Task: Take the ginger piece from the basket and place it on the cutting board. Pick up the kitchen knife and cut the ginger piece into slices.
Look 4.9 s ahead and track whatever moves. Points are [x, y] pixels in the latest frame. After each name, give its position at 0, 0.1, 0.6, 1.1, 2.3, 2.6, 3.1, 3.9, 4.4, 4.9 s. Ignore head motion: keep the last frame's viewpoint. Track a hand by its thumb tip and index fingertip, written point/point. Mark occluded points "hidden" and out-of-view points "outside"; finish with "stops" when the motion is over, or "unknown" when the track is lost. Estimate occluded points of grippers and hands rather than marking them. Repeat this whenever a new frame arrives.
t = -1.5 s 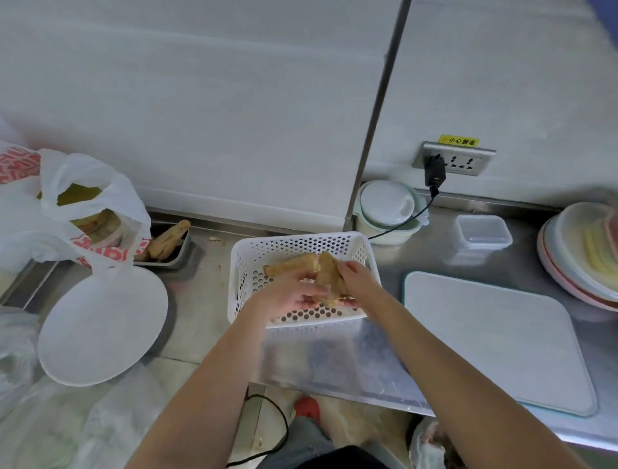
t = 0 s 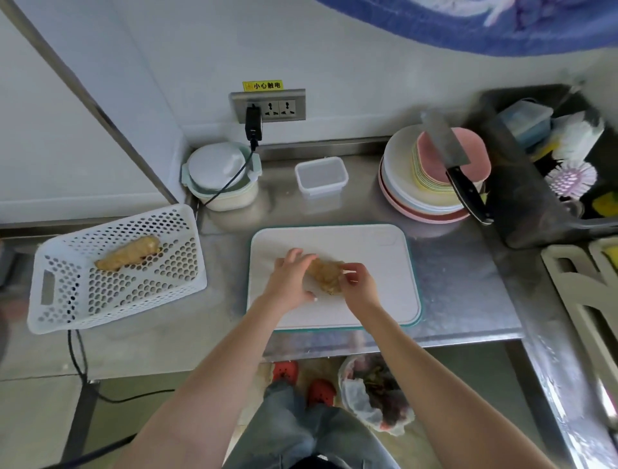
black-handled kitchen knife: [455, 164] [455, 164] [455, 164] [455, 164] [451, 159] [450, 162] [377, 261] [357, 273] [360, 264] [349, 263]
left hand: [315, 296]/[314, 254] [317, 292]/[321, 254] [323, 287]/[314, 255] [324, 281]/[332, 251] [337, 258]/[315, 254] [335, 257]/[313, 252] [323, 272]/[312, 258] [333, 269]/[324, 243] [331, 264]/[323, 245] [330, 263]/[321, 246]
right hand: [345, 277]/[343, 268] [345, 280]/[344, 270] [347, 273]/[345, 259] [341, 269]/[343, 258] [459, 213]/[471, 174] [449, 210]/[464, 171] [376, 276]/[385, 284] [354, 281]/[359, 294] [361, 273]/[361, 285] [352, 275]/[352, 285]

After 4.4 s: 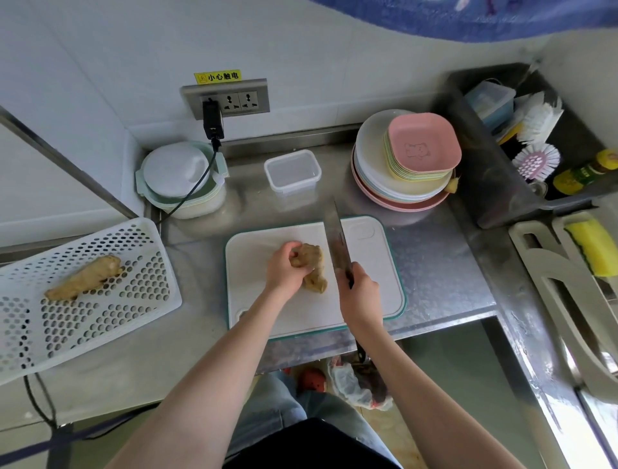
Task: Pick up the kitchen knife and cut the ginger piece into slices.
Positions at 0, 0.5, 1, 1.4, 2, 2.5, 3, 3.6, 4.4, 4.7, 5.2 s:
knobby ginger piece: [311, 266] [310, 266] [315, 266] [312, 267] [303, 280] [292, 262] [293, 266] [293, 266] [293, 266] [293, 267] [285, 265]
black-handled kitchen knife: [343, 264] [332, 265] [330, 261] [325, 262] [343, 272] [332, 271] [308, 260] [311, 257] [305, 256] [303, 257] [311, 269]
left hand: [313, 266]/[303, 246] [312, 264]/[301, 247] [316, 265]/[304, 249] [310, 269]/[297, 248] [304, 276]/[290, 257] [296, 262]/[287, 269] [296, 267]/[290, 262] [295, 269]/[287, 260] [293, 272]/[288, 261] [297, 272]/[289, 261] [265, 270]/[273, 245]
right hand: [344, 273]/[346, 285] [336, 276]/[337, 286] [336, 278]/[336, 289] [332, 282]/[334, 292] [346, 289]/[346, 303] [334, 282]/[334, 298] [314, 275]/[314, 287] [316, 274]/[315, 286] [311, 277]/[310, 283] [311, 277]/[310, 282] [315, 281]/[315, 295]

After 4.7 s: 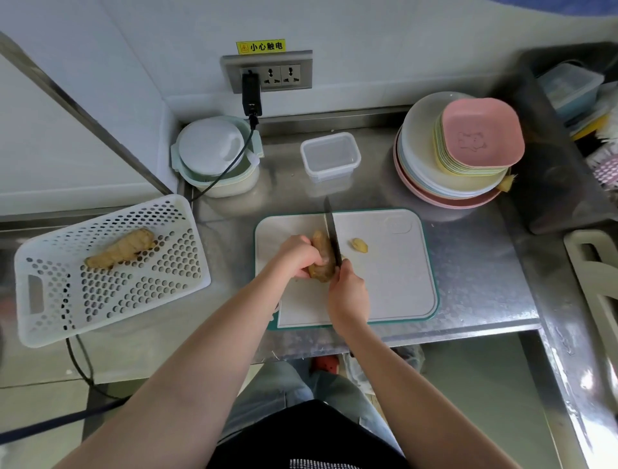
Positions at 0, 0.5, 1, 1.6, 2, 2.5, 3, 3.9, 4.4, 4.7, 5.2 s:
knobby ginger piece: [323, 256] [314, 254] [296, 255] [298, 255] [299, 254] [323, 259] [329, 264] [321, 286] stops
black-handled kitchen knife: [335, 249] [343, 262] [324, 253] [312, 250] [314, 249] [344, 257] [357, 246] [339, 270] stops
left hand: [326, 262]/[318, 249] [294, 257]/[303, 232] [305, 258]/[290, 235] [306, 272]/[295, 238] [305, 269]/[294, 236] [334, 268]/[317, 257] [317, 268]/[332, 239] [323, 264]/[317, 266] stops
right hand: [341, 270]/[339, 274] [345, 274]/[344, 289] [323, 271]/[320, 282] [314, 272]/[311, 279] [317, 273]/[317, 279] [344, 269]/[340, 283] [358, 264]/[357, 278] [339, 291]/[336, 306] [337, 297]/[336, 310] stops

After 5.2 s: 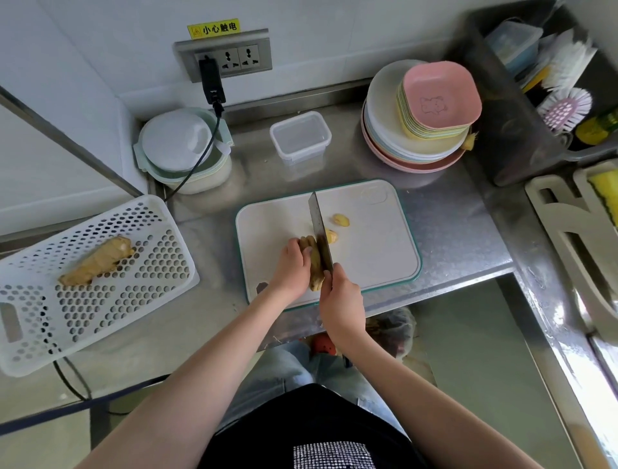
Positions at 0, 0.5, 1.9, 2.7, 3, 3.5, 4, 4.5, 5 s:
knobby ginger piece: [314, 263] [312, 262] [327, 257] [325, 266] stops
black-handled kitchen knife: [323, 249] [319, 250] [373, 245] [393, 245] [400, 250] [401, 260] [380, 269] [408, 273] [429, 289]
small ginger trimmings: [337, 226] [337, 226] [337, 226] [337, 226] [366, 220] [399, 234] [382, 213] [363, 217] [374, 220]
left hand: [306, 246]/[303, 247] [305, 247]/[301, 251] [335, 249]/[316, 226] [342, 230]/[335, 212] [365, 227]/[356, 215] [389, 237]/[390, 214] [380, 222]/[377, 214] [357, 232]/[371, 200] [369, 235]/[381, 210]
right hand: [327, 270]/[328, 285] [324, 273]/[326, 285] [379, 258]/[379, 275] [394, 256]/[390, 271] [403, 260]/[401, 274] [398, 288]/[415, 265] [402, 302]/[409, 270] [422, 297]/[435, 294] [434, 314]/[450, 314]

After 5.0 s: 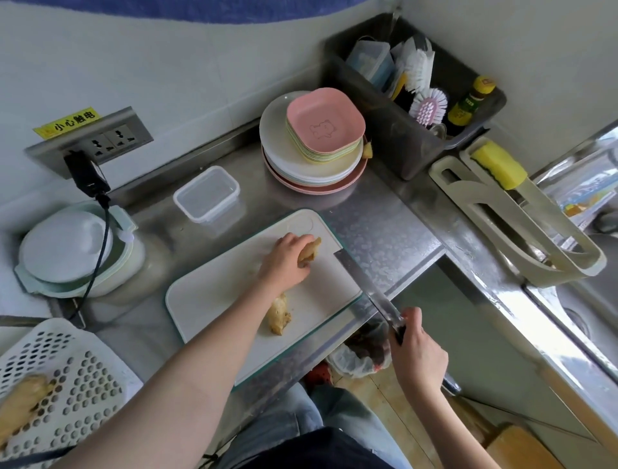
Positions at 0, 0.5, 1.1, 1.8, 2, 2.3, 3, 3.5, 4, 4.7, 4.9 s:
black-handled kitchen knife: [379, 301] [365, 301] [292, 291] [282, 293] [279, 293] [279, 291] [287, 280] [276, 292] [271, 294] [265, 288] [275, 299]
small ginger trimmings: [308, 251] [301, 226] [289, 231] stops
left hand: [308, 267]/[312, 240] [309, 241]/[304, 214] [266, 298]/[257, 306] [272, 324]/[273, 307] [263, 334]/[273, 310] [270, 321]/[280, 300] [267, 310]/[268, 303] [267, 331]/[273, 303] [267, 329]/[274, 300] [241, 243]/[236, 257] [247, 235]/[236, 245]
right hand: [390, 324]/[405, 318] [379, 326]/[392, 322] [308, 314]/[311, 321] [296, 315]/[301, 324] [297, 321]/[299, 326] [292, 317]/[297, 327] [299, 297]/[303, 314] [283, 312]/[289, 324] [287, 323]/[288, 326] [280, 314]/[285, 322] [281, 315]/[287, 322]

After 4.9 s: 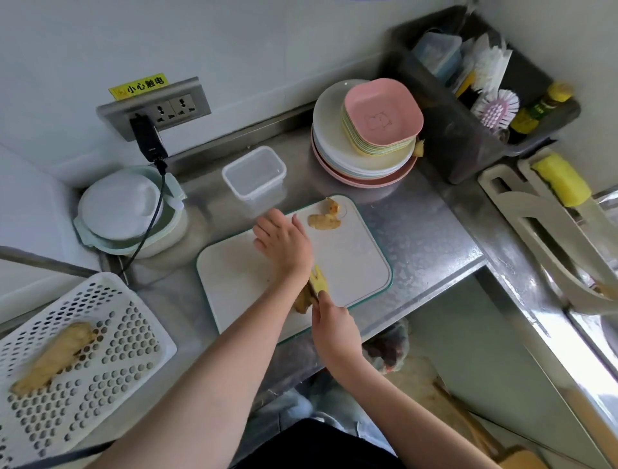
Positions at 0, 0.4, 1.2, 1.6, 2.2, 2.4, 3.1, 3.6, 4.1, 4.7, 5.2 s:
knobby ginger piece: [302, 300] [302, 300] [298, 291] [293, 296] [310, 300] [310, 300] [310, 300] [310, 300] [324, 295] [307, 299] [314, 294]
black-handled kitchen knife: [310, 284] [309, 283] [323, 262] [320, 277] [350, 277] [355, 276] [377, 259] [379, 257] [349, 257] [298, 279] [298, 280]
long yellow ginger slices: [318, 279] [316, 278] [316, 271] [317, 267] [329, 253] [319, 234] [328, 271] [343, 266] [358, 253] stops
left hand: [290, 217]/[277, 226] [296, 221]/[281, 230] [289, 257]/[277, 257] [278, 266]/[267, 258] [330, 254]/[327, 238] [317, 236]/[313, 229] [337, 288]/[313, 265] [334, 283]/[321, 248] [314, 281]/[306, 277] [292, 322]/[298, 302] [294, 309]/[298, 294]
right hand: [315, 300]/[319, 308] [316, 299]/[317, 306] [331, 276]/[337, 292] [340, 291]/[341, 281] [357, 279]/[361, 263] [370, 282]/[377, 268] [386, 277]/[398, 269] [385, 280]/[397, 275] [355, 276]/[357, 287] [330, 319]/[323, 309] [332, 329]/[319, 305]

